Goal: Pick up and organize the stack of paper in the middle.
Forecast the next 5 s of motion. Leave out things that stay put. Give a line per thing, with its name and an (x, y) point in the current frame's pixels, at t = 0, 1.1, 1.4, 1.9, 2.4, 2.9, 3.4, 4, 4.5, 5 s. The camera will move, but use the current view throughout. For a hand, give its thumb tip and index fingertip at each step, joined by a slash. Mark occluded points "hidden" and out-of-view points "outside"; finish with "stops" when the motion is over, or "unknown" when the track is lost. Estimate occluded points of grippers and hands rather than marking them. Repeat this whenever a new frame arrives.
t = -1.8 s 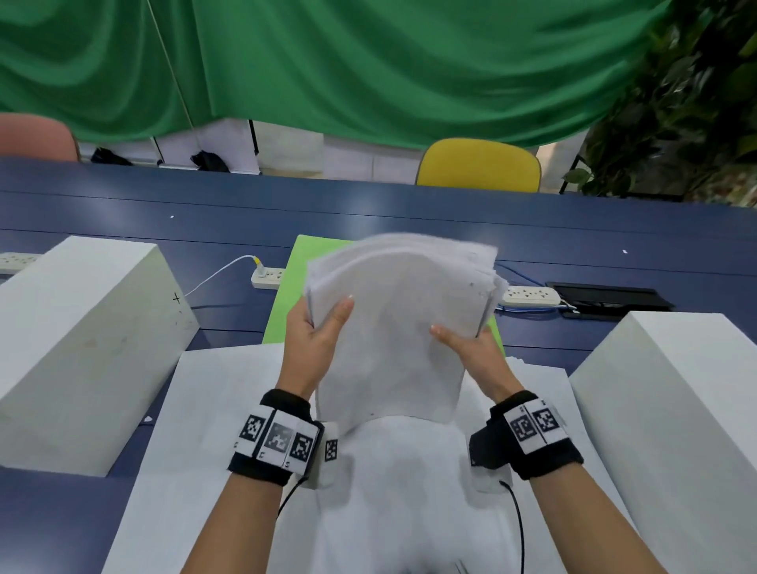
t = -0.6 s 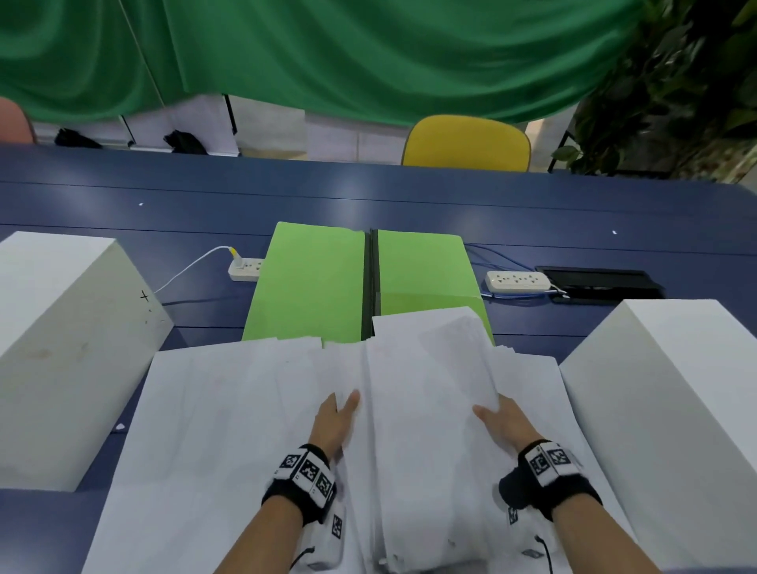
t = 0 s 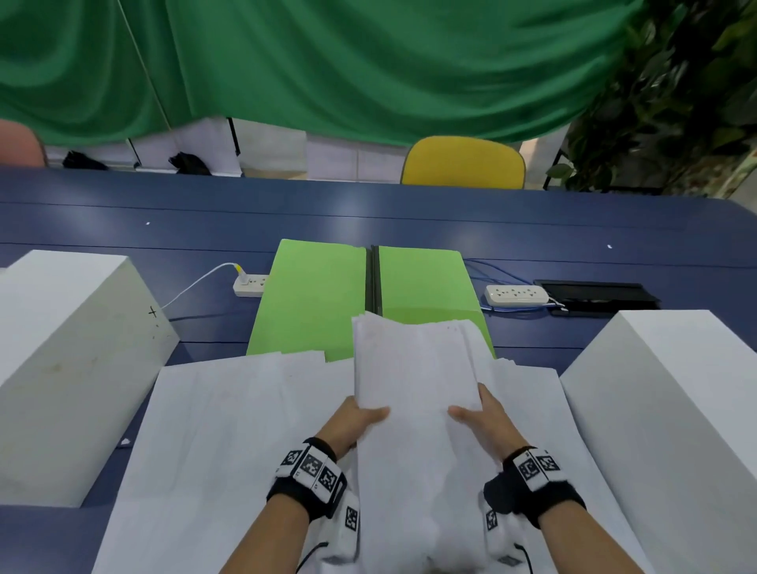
stack of white paper: (420, 432) (407, 372) (397, 454) (397, 457) (400, 456) (401, 459) (373, 460) (376, 331) (398, 451) (400, 463)
left hand: (389, 407)/(388, 401) (323, 386)/(322, 392) (300, 433)/(281, 422) (316, 446)/(287, 433) (286, 438)/(283, 414) (301, 442)/(301, 424) (333, 436)/(315, 417) (319, 329)/(310, 307) (296, 435)/(299, 450) (326, 445)/(309, 419)
right hand: (445, 405)/(454, 385) (457, 367)/(451, 365) (435, 430)/(436, 427) (440, 427)/(441, 424) (443, 428)/(439, 430) (444, 432)/(442, 436) (403, 434)/(413, 418) (412, 347)/(414, 336) (435, 413)/(434, 413) (439, 423)/(440, 424)

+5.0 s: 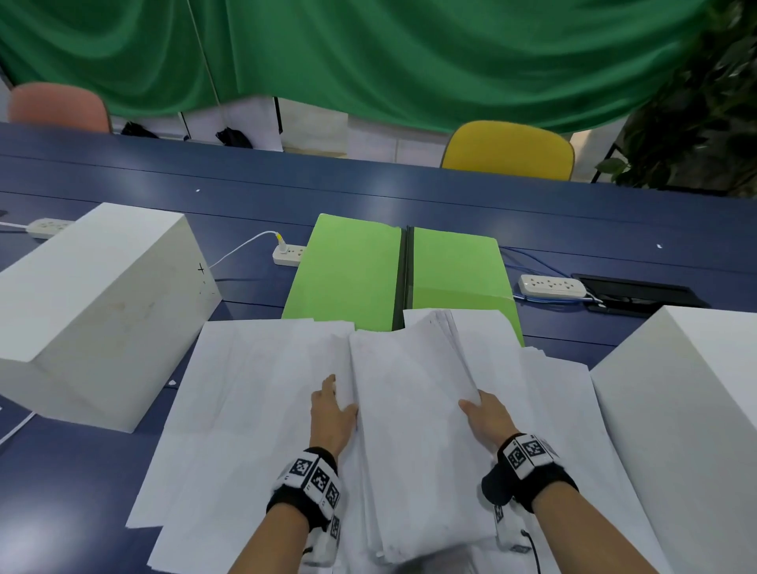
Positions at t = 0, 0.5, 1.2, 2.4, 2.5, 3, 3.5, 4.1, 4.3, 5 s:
stack of white paper: (420, 434) (421, 434) (386, 430) (436, 373) (426, 425) (428, 437) (450, 321) (343, 438) (343, 437) (346, 443)
left hand: (352, 407)/(337, 382) (339, 407)/(342, 410) (347, 405)/(335, 386) (293, 380)/(263, 371) (289, 406)/(245, 391) (265, 426)/(221, 416) (273, 425)/(256, 412) (258, 434)/(262, 424) (261, 430)/(264, 424) (256, 432)/(277, 429)
right hand: (462, 401)/(462, 403) (462, 400)/(462, 400) (419, 408)/(439, 386) (482, 345)/(477, 347) (470, 392)/(468, 394) (464, 402)/(465, 408) (499, 301)/(496, 295) (392, 410)/(412, 414) stops

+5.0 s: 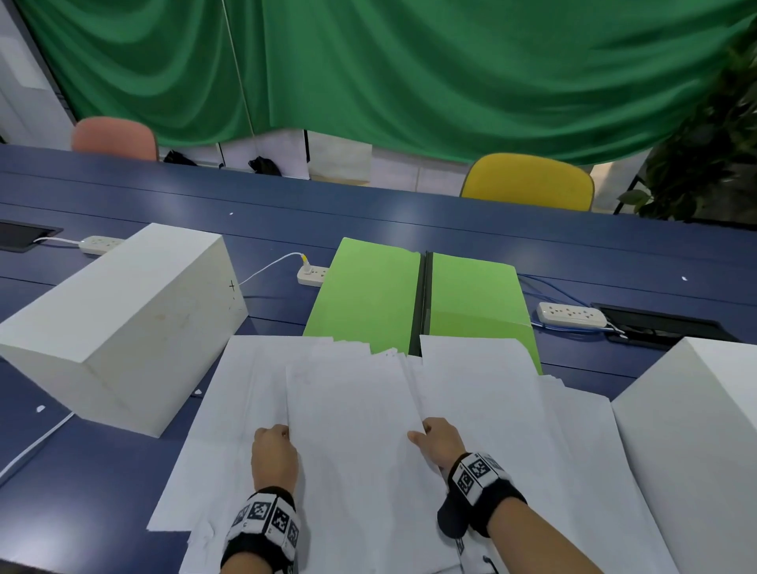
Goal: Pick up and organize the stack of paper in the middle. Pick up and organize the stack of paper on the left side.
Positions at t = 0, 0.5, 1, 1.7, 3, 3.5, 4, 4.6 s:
stack of white paper: (361, 462) (377, 429) (364, 366) (391, 459) (374, 439) (363, 338) (355, 357) (387, 451)
left hand: (275, 444)/(294, 443) (341, 410)/(336, 381) (313, 338)/(296, 313) (302, 438)/(290, 426) (332, 423)/(330, 399) (318, 324)/(307, 304) (305, 336)/(309, 335) (282, 434)/(250, 427)
right hand: (410, 432)/(429, 438) (399, 416)/(408, 411) (410, 348)/(413, 330) (430, 427)/(432, 426) (408, 419)/(422, 410) (401, 338)/(403, 323) (399, 361)/(396, 361) (428, 421)/(432, 422)

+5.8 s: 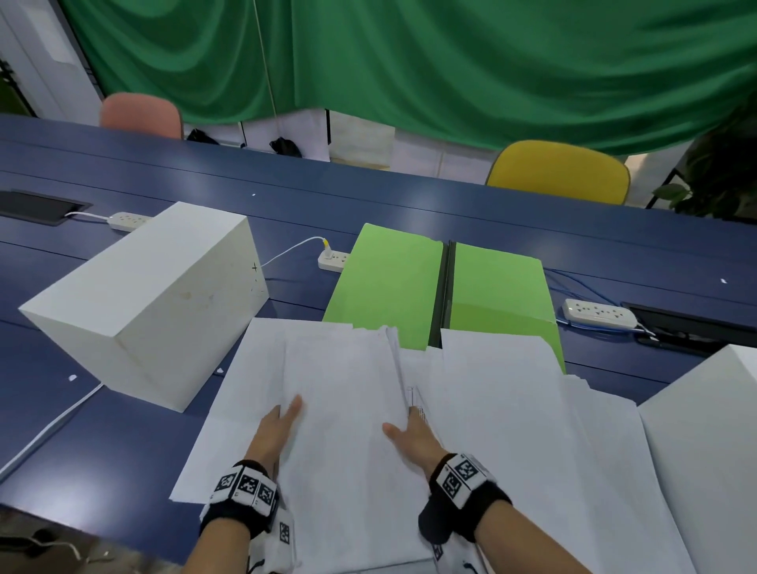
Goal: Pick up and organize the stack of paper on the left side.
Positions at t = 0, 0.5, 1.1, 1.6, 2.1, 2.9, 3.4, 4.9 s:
stack of white paper: (347, 444) (364, 297) (375, 354) (458, 376) (511, 454) (502, 456) (495, 457) (542, 362)
left hand: (303, 402)/(304, 405) (303, 327)/(307, 314) (328, 365)/(326, 365) (413, 368)/(411, 363) (478, 439)/(454, 419) (463, 439)/(442, 415) (459, 443)/(439, 417) (498, 362)/(480, 334)
right hand: (383, 421)/(398, 409) (403, 329)/(409, 313) (405, 392)/(408, 381) (526, 368)/(517, 360) (565, 461)/(577, 457) (556, 445)/(568, 437) (554, 455)/(565, 447) (581, 353)/(595, 333)

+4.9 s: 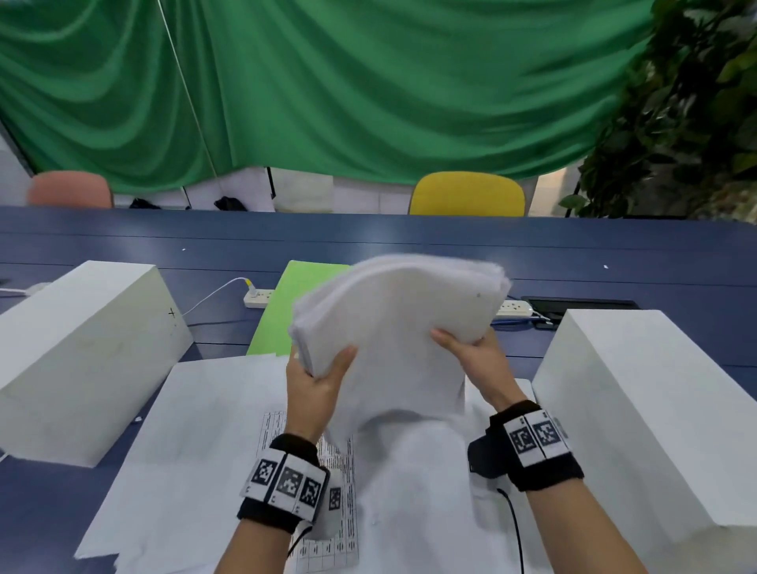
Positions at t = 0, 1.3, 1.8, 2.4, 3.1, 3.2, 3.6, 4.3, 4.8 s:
stack of white paper: (396, 343) (350, 456) (301, 474) (235, 296) (222, 355) (220, 364) (226, 360) (264, 327) (392, 422)
left hand: (355, 347)/(337, 326) (273, 468)/(245, 463) (259, 451)/(257, 458) (174, 340)/(163, 319) (154, 321)/(123, 313) (147, 333)/(121, 322) (174, 337)/(158, 323) (224, 346)/(210, 334) (342, 420)/(326, 415)
right hand: (432, 331)/(440, 313) (397, 442)/(402, 440) (344, 476)/(358, 475) (296, 332)/(294, 321) (275, 340)/(281, 317) (279, 336)/(284, 313) (264, 342)/(282, 316) (312, 350)/(312, 351) (429, 434)/(462, 436)

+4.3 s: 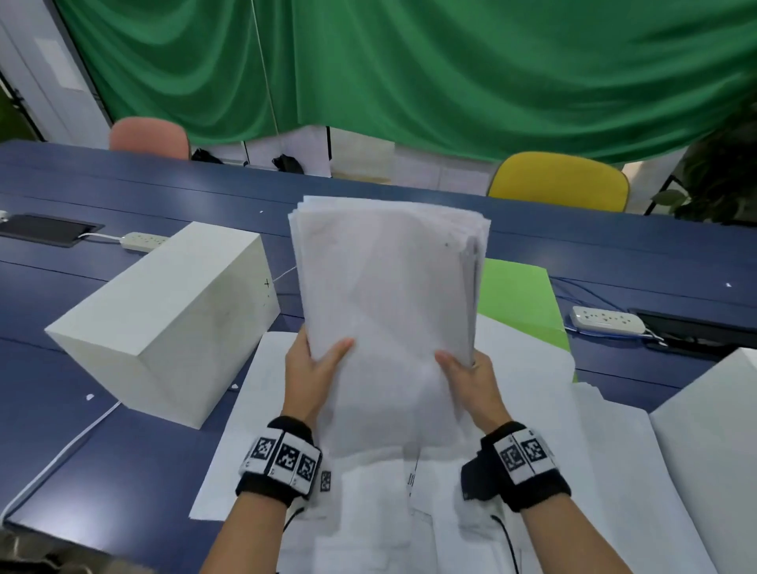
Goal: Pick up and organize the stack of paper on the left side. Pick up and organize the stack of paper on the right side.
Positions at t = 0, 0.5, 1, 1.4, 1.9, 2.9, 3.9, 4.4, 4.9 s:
stack of white paper: (388, 322) (494, 432) (516, 433) (504, 406) (478, 357) (483, 371) (533, 381) (591, 501) (570, 462)
left hand: (349, 338)/(334, 323) (443, 423)/(420, 412) (476, 429)/(465, 403) (455, 412)/(453, 380) (435, 339)/(414, 311) (434, 360)/(437, 340) (488, 359)/(489, 356) (555, 467)/(548, 466) (547, 443)/(529, 419)
right hand: (433, 352)/(433, 354) (535, 453)/(567, 459) (524, 449)/(540, 446) (526, 430)/(527, 422) (516, 354)/(525, 334) (539, 381)/(528, 342) (596, 382)/(588, 378) (636, 501)/(638, 500) (611, 474)/(638, 476)

